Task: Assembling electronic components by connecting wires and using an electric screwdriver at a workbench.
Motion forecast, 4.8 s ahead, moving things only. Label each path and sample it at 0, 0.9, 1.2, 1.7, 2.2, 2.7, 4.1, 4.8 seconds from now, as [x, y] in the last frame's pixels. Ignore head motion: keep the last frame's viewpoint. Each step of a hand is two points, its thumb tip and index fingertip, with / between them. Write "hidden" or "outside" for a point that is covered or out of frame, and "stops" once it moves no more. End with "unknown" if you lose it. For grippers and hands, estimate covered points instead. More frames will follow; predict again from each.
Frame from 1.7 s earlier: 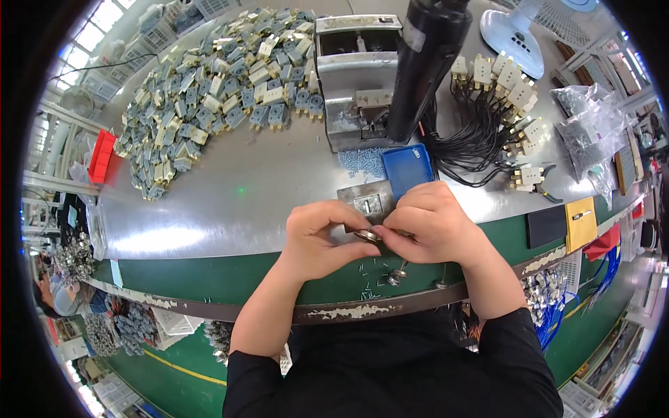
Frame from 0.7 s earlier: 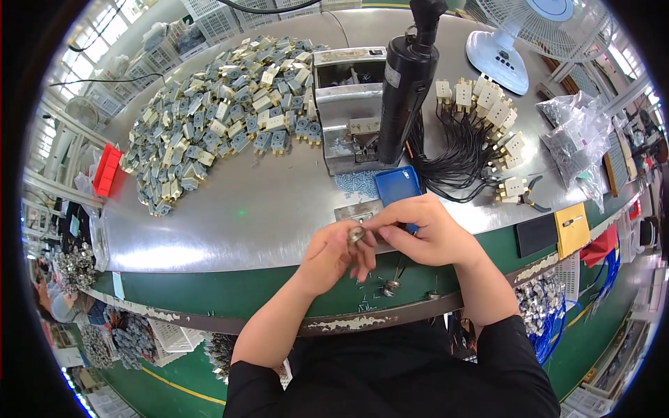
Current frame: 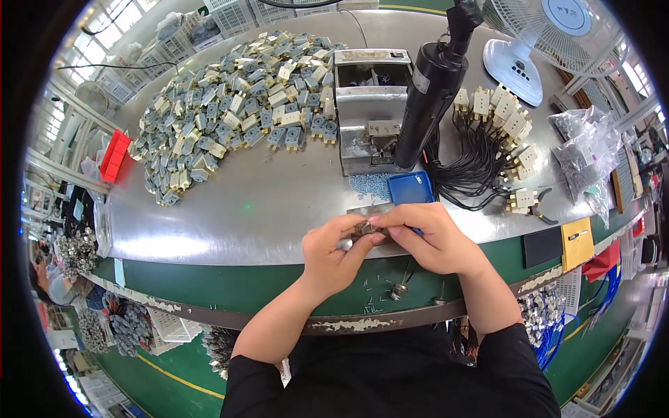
round metal cap with black wire: [362, 229] [365, 219] [376, 222] [474, 203] [378, 225] [410, 203] [452, 197] [427, 215]
grey and cream switch housing: hidden hidden hidden hidden [251, 214] [311, 191] [372, 226] [375, 225]
left hand: [368, 233]/[361, 224] [368, 224]/[361, 214] [368, 231]/[367, 211] [209, 173]/[203, 165] [244, 215]/[246, 199] [303, 191]/[304, 170] [378, 234]/[373, 225] [275, 160]/[273, 146]
right hand: [393, 229]/[372, 218] [389, 225]/[374, 210] [401, 228]/[381, 194] [430, 197]/[424, 185] [432, 211]/[429, 197] [417, 186]/[428, 187] [426, 189]/[423, 182] [428, 212]/[415, 204]

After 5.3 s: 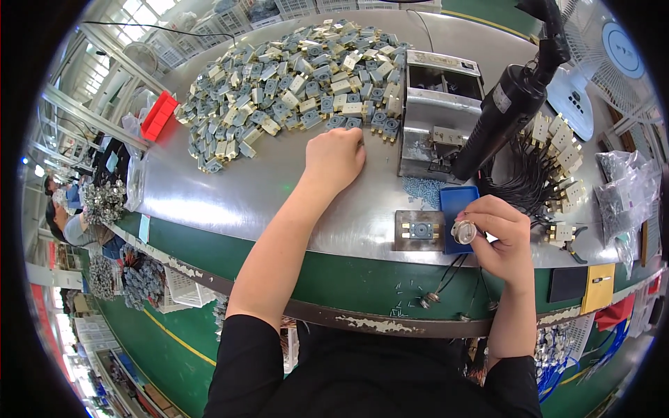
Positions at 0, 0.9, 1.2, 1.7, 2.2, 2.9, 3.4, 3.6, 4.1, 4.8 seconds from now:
round metal cap with black wire: [463, 231] [431, 201] [424, 202] [412, 201] [422, 204] [421, 205] [425, 204] [428, 205] [417, 200] [428, 203]
small metal coil spring: hidden [408, 197] [407, 205] [375, 193] [402, 203] [396, 197] [396, 204] [399, 201] stops
left hand: [360, 149]/[356, 143] [395, 193]/[407, 195] [399, 210]/[407, 203] [376, 199]/[375, 192] [395, 212]/[390, 203] [391, 203]/[379, 191] [395, 216]/[381, 201] [398, 213]/[381, 195] [390, 202]/[378, 187] [391, 208]/[383, 195]
right hand: [474, 228]/[463, 218] [423, 212]/[418, 201] [416, 209]/[415, 203] [412, 212]/[408, 204] [413, 211]/[406, 197] [407, 210]/[407, 197] [407, 203]/[413, 201] [410, 206]/[413, 202] [405, 204]/[405, 192] [407, 203]/[406, 191]

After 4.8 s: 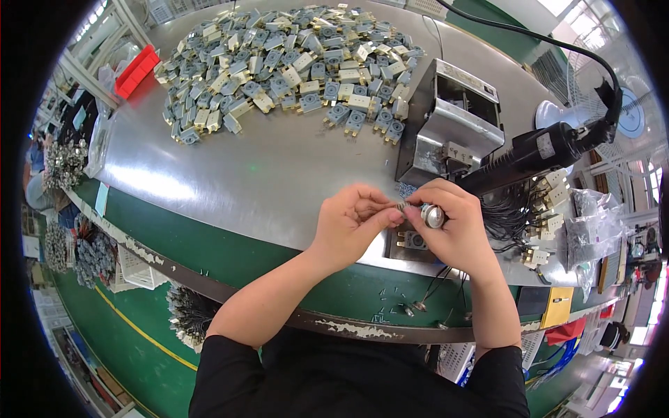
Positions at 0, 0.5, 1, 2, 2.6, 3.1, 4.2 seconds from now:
round metal cap with black wire: [433, 216] [423, 218] [420, 213] [430, 209] [444, 221] [492, 241] [425, 225]
small metal coil spring: [401, 207] [396, 208] [401, 204] [392, 206] [404, 218] [412, 227] hidden
left hand: [392, 214]/[384, 200] [383, 195]/[375, 178] [390, 206]/[381, 186] [392, 213]/[385, 192] [340, 161]/[346, 158] [405, 238]/[412, 226] [423, 252]/[427, 223]
right hand: [411, 213]/[413, 201] [406, 218]/[411, 207] [408, 212]/[410, 200] [420, 199]/[421, 195] [426, 228]/[436, 225] [495, 248]/[483, 241] [445, 236]/[447, 224]

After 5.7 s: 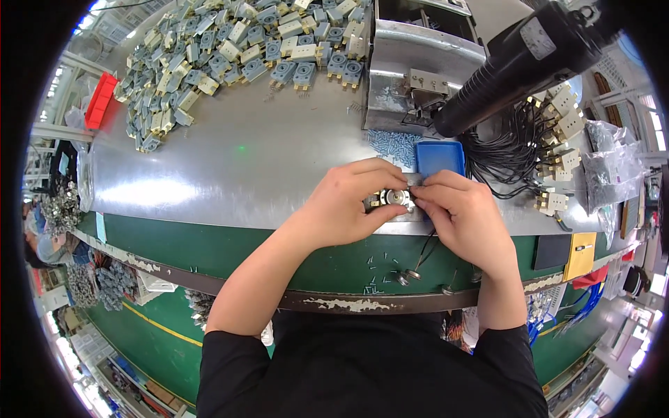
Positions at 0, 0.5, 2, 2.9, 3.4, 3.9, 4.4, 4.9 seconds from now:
black electric screwdriver: [514, 68] [514, 68] [514, 68] [514, 68] [517, 40] [508, 10] [504, 11] [521, 52]
right hand: [428, 202]/[419, 194] [426, 191]/[424, 184] [417, 180]/[409, 165] [443, 171]/[443, 161] [588, 63]/[455, 3] [575, 17]/outside [567, 17]/outside [608, 66]/outside

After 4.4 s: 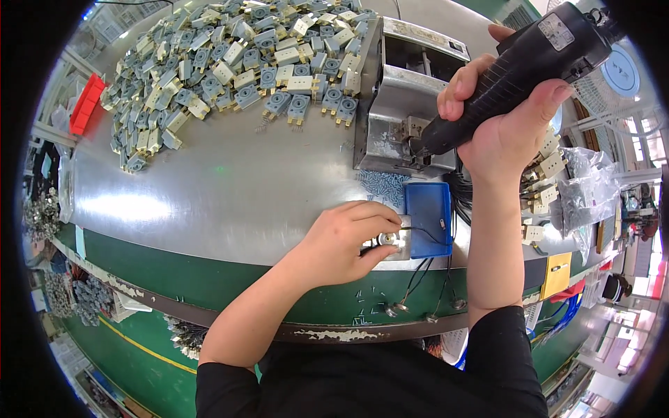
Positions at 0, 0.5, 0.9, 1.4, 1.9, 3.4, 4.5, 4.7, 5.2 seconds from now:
black electric screwdriver: [514, 76] [523, 119] [509, 191] [504, 204] [499, 230] [498, 236] [493, 216] [488, 219] [545, 137]
right hand: [576, 98]/[481, 25] [602, 144]/[492, 55] [586, 240]/[480, 110] [562, 261]/[473, 123] [556, 291]/[474, 178] [583, 296]/[467, 180] [574, 243]/[457, 150] [571, 250]/[450, 153] [636, 172]/[526, 59]

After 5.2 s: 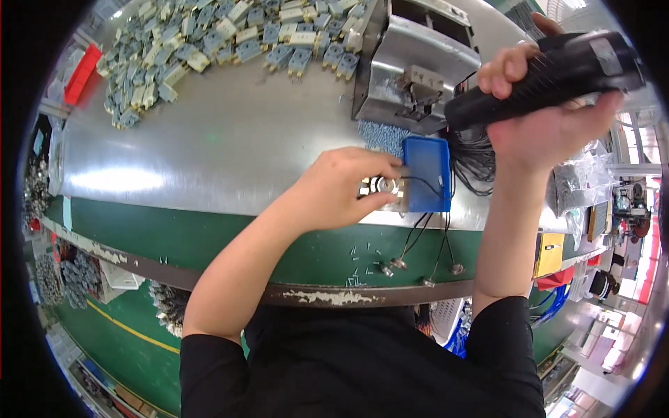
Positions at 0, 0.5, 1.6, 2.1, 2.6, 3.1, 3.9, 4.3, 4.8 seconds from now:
black electric screwdriver: [544, 78] [523, 42] [528, 93] [513, 114] [511, 128] [503, 153] [539, 54] [519, 40] [516, 44]
right hand: [631, 118]/[523, 14] [594, 53]/outside [635, 157]/[483, 28] [612, 175]/[464, 50] [601, 186]/[463, 61] [594, 214]/[472, 106] [620, 96]/[523, 5] [599, 65]/outside [599, 67]/[490, 1]

